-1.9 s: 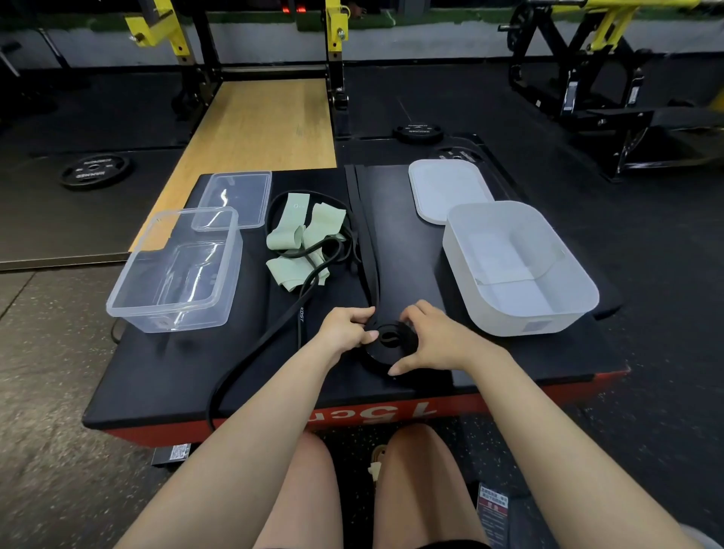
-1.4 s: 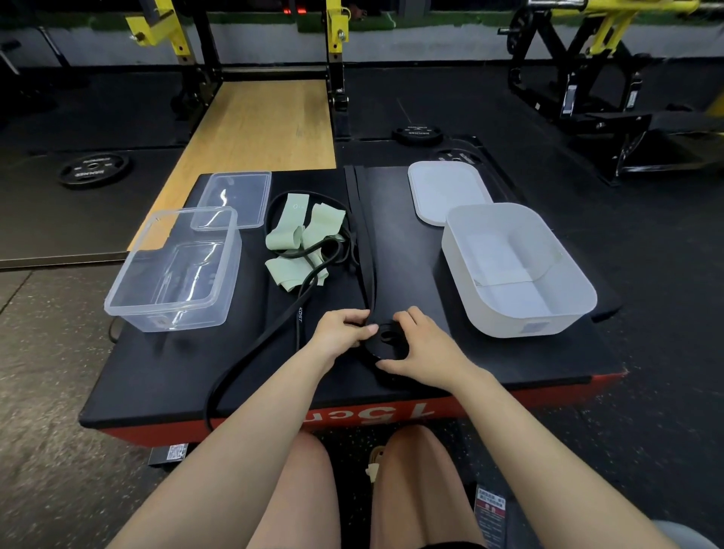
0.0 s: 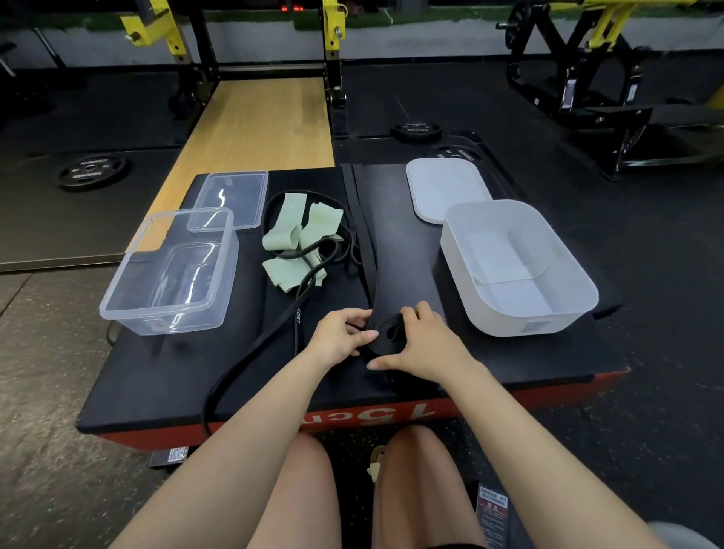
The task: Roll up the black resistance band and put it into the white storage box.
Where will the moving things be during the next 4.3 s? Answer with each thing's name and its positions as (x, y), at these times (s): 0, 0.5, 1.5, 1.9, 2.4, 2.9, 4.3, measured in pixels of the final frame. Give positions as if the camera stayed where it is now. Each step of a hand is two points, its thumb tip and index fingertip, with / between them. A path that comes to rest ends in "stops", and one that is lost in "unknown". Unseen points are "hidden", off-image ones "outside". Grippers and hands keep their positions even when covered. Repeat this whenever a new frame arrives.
left hand: (376, 333)/(372, 309) (372, 317)/(363, 304) (376, 333)/(370, 317) (377, 334)/(369, 320) (381, 330)/(370, 312) (371, 325)/(365, 305) (368, 330)/(370, 311)
right hand: (366, 363)/(400, 312) (372, 349)/(391, 306) (396, 370)/(385, 305) (368, 364)/(408, 317) (378, 352)/(397, 310) (395, 365)/(376, 308) (367, 347)/(396, 314)

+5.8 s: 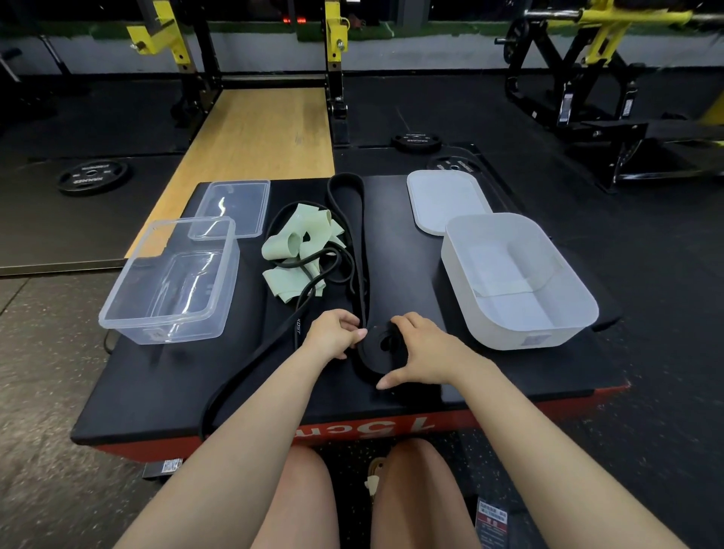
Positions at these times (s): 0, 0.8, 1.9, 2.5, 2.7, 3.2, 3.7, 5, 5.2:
thin black resistance band: (309, 290) (309, 290) (309, 290) (297, 272) (287, 271) (289, 277) stops
left hand: (365, 330)/(359, 319) (368, 329)/(375, 324) (372, 320)/(367, 276) (304, 295)/(303, 291) (278, 304)/(282, 290) (368, 317)/(366, 317) (373, 330)/(363, 316) (384, 329)/(366, 314) (383, 330)/(367, 316)
right hand: (374, 382)/(391, 313) (380, 374)/(382, 303) (391, 374)/(367, 312) (391, 376)/(365, 317) (391, 375)/(365, 317) (389, 375)/(366, 315) (390, 376)/(382, 306) (405, 366)/(383, 304) (404, 371)/(386, 304)

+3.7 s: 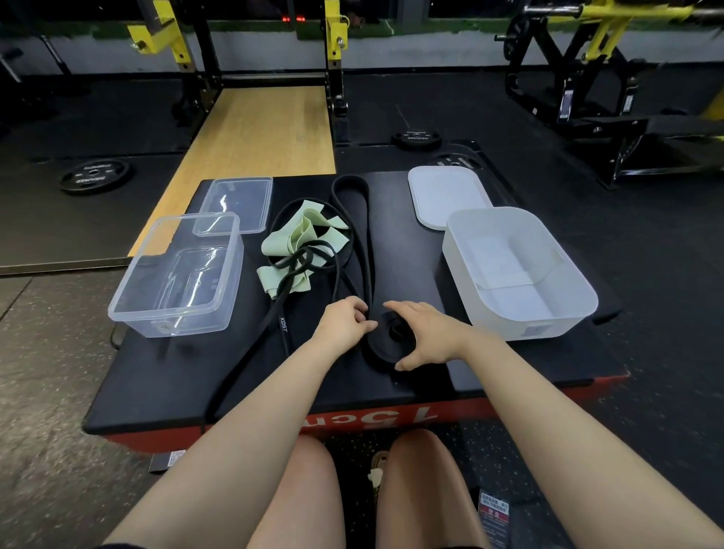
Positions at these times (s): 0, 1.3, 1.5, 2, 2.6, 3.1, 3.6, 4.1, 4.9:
wide black resistance band: (389, 337) (391, 331) (392, 332) (388, 333) (392, 325) (392, 321) (395, 320) (394, 317) (387, 314)
left hand: (376, 323)/(366, 309) (387, 321)/(370, 306) (386, 322)/(370, 309) (385, 322)/(370, 309) (377, 309)/(375, 290) (373, 308)/(374, 299) (369, 313)/(371, 302) (368, 315)/(368, 303) (364, 314)/(368, 294)
right hand: (393, 367)/(385, 299) (408, 357)/(386, 296) (407, 361)/(389, 297) (374, 361)/(399, 316) (401, 354)/(392, 295) (403, 355)/(393, 287) (408, 351)/(410, 296) (412, 345)/(410, 293) (365, 335)/(410, 295)

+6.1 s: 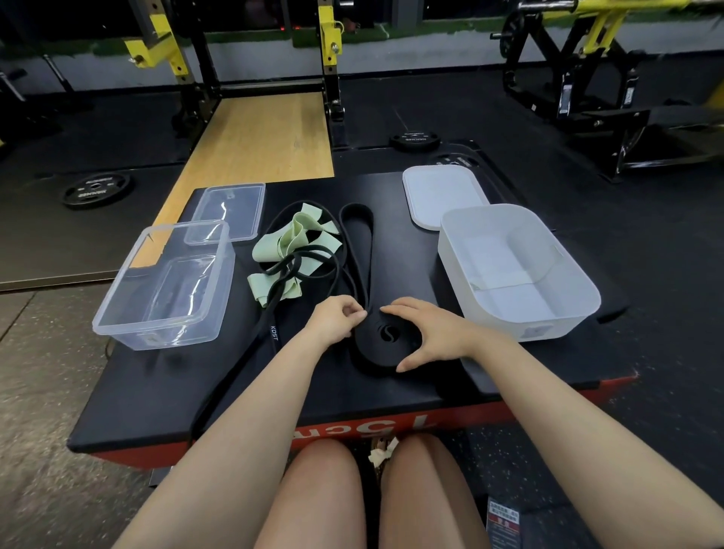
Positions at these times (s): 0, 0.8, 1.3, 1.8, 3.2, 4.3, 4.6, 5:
left hand: (361, 311)/(363, 314) (365, 316)/(366, 299) (355, 325)/(362, 306) (362, 317)/(367, 312) (358, 326)/(370, 306) (364, 322)/(364, 303) (361, 323)/(369, 305) (359, 312)/(368, 300)
right hand: (392, 370)/(382, 305) (361, 367)/(401, 314) (377, 366)/(390, 301) (395, 372)/(385, 299) (390, 368)/(380, 300) (356, 361)/(408, 304) (362, 357)/(402, 305) (374, 366)/(389, 298)

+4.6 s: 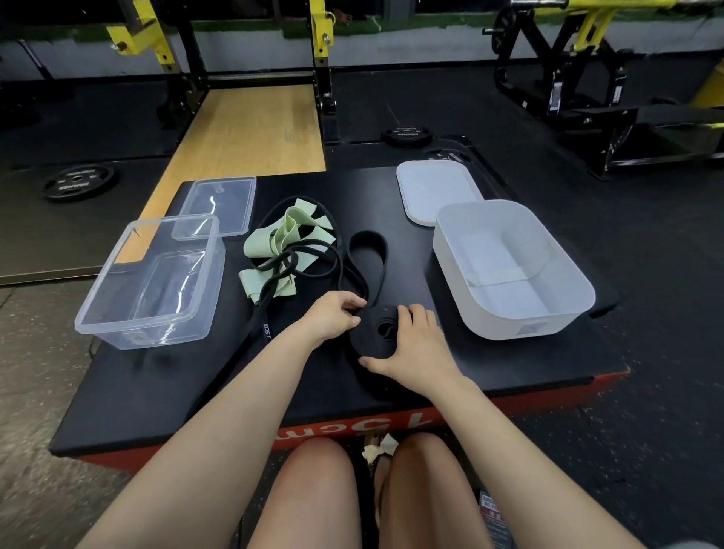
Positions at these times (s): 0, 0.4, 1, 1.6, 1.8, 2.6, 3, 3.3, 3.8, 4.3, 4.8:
right hand: (358, 354)/(397, 302) (370, 364)/(384, 295) (382, 365)/(381, 294) (359, 357)/(399, 300) (364, 357)/(396, 297) (384, 365)/(376, 297) (379, 368)/(382, 290) (361, 367)/(394, 290) (361, 356)/(386, 295) (377, 365)/(380, 296) (375, 369)/(396, 291)

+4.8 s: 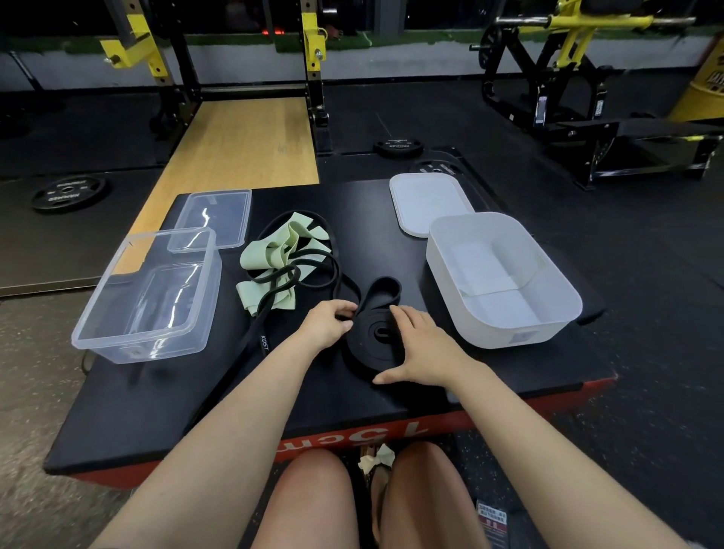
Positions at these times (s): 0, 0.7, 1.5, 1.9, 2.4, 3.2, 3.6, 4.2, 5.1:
wide black resistance band: (374, 335) (376, 333) (380, 337) (379, 334) (377, 335) (388, 340) (393, 342) (391, 341) (399, 317)
left hand: (347, 325)/(354, 309) (344, 327)/(364, 311) (359, 314)/(362, 305) (356, 317)/(360, 302) (350, 326)/(366, 314) (393, 331)/(375, 301) (391, 384)/(379, 299) (391, 379)/(381, 299) (405, 355)/(384, 273)
right hand: (372, 379)/(391, 302) (359, 365)/(401, 320) (381, 376)/(395, 299) (361, 371)/(406, 304) (367, 370)/(395, 303) (389, 379)/(404, 301) (398, 383)/(400, 303) (409, 377)/(377, 294) (409, 353)/(399, 272)

